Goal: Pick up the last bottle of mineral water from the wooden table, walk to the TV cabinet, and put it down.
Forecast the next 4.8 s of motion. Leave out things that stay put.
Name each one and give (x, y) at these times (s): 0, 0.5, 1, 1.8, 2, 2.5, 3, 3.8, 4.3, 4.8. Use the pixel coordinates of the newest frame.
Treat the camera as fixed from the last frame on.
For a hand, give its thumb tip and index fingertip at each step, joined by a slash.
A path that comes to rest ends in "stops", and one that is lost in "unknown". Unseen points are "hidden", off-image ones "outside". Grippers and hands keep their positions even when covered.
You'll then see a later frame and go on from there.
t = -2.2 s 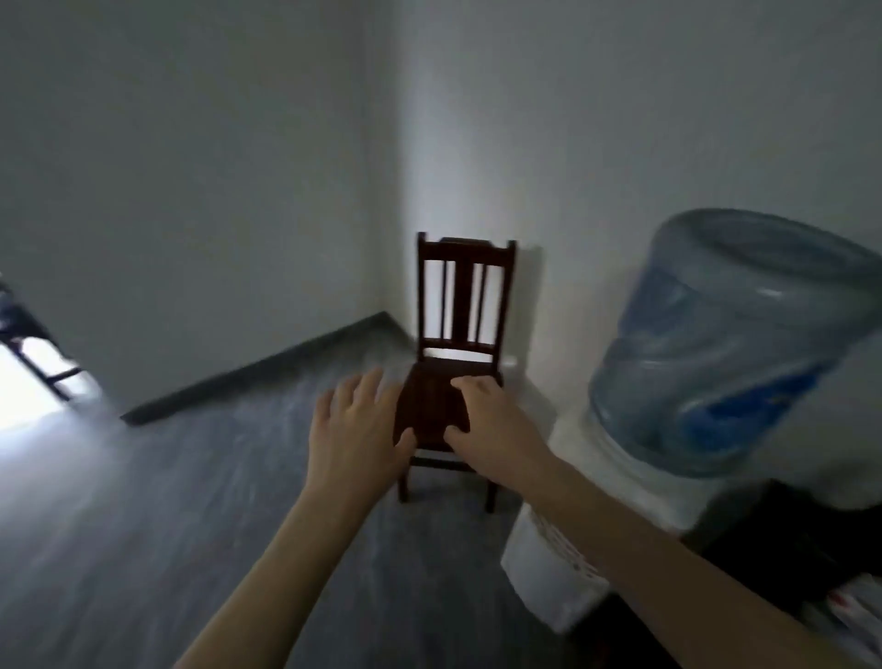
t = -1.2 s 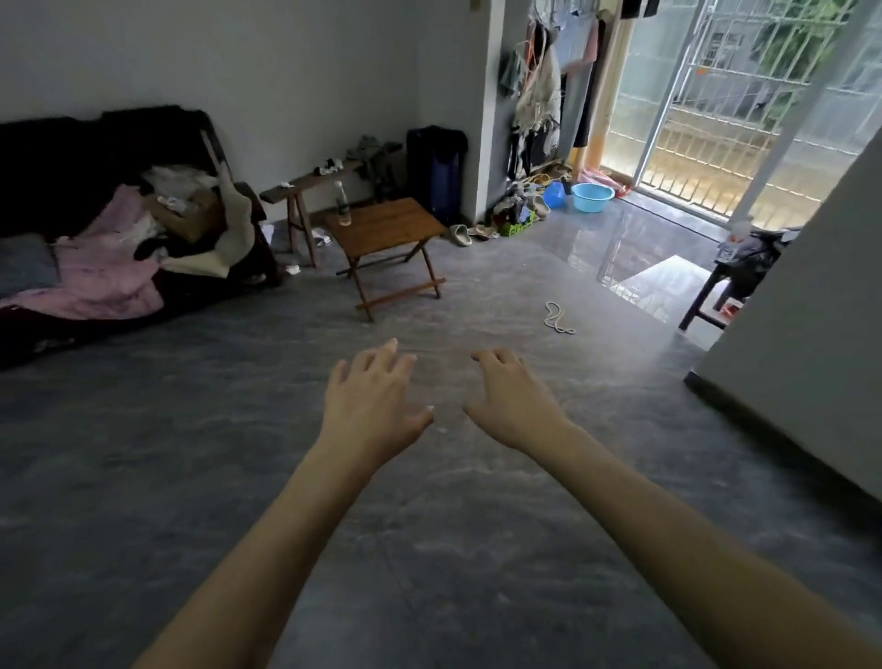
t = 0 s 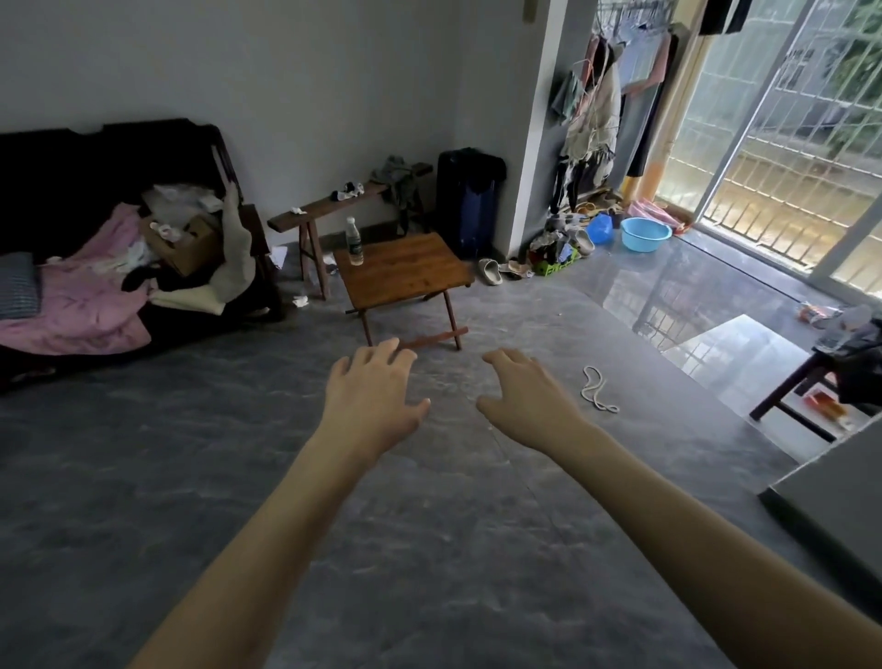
clear water bottle with green label and white-green cap: (354, 243) (354, 243) (354, 243) (354, 243) (354, 243) (354, 243) (354, 243) (354, 243) (354, 243) (355, 197)
left hand: (430, 396)/(412, 346) (407, 289)/(391, 261) (394, 217)/(383, 198) (395, 165)/(386, 156) (394, 162)/(384, 155) (367, 170)/(357, 165) (352, 186)/(343, 184) (360, 235)/(342, 228) (362, 235)/(351, 229) (361, 188)/(353, 182)
right hand: (480, 396)/(486, 360) (451, 292)/(454, 276) (425, 211)/(425, 203) (414, 162)/(414, 162) (412, 161)/(410, 162) (389, 162)/(387, 159) (373, 176)/(372, 177) (367, 239)/(365, 239) (367, 251)/(366, 250) (364, 218)/(362, 227)

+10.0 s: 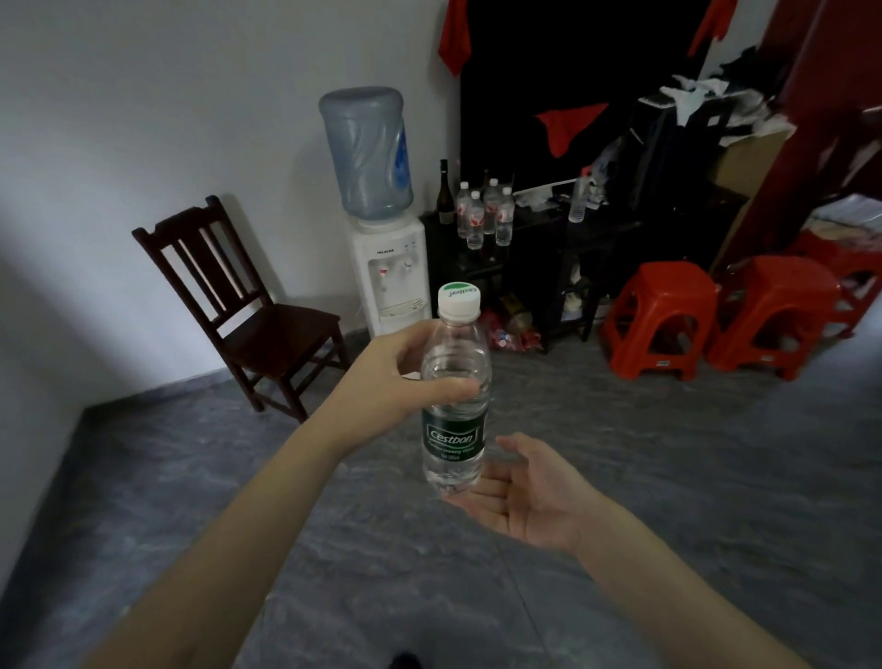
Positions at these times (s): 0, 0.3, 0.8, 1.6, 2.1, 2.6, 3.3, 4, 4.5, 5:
clear water bottle with green label and white-green cap: (455, 393) (434, 320) (417, 225) (459, 163) (464, 158) (465, 152) (495, 165) (496, 212) stops
left hand: (476, 382)/(478, 333) (447, 307)/(450, 271) (426, 211)/(429, 193) (466, 150)/(468, 142) (471, 156)/(472, 139) (473, 145)/(471, 140) (502, 162)/(494, 159) (504, 212)/(495, 208) (504, 217)/(498, 211) (503, 220)/(496, 210)
right hand: (489, 444)/(449, 477) (471, 376)/(440, 407) (448, 281)/(422, 304) (476, 209)/(458, 230) (477, 200)/(462, 219) (481, 192)/(467, 201) (509, 205)/(500, 212) (503, 242)/(500, 240) (507, 240)/(501, 243) (511, 229)/(508, 236)

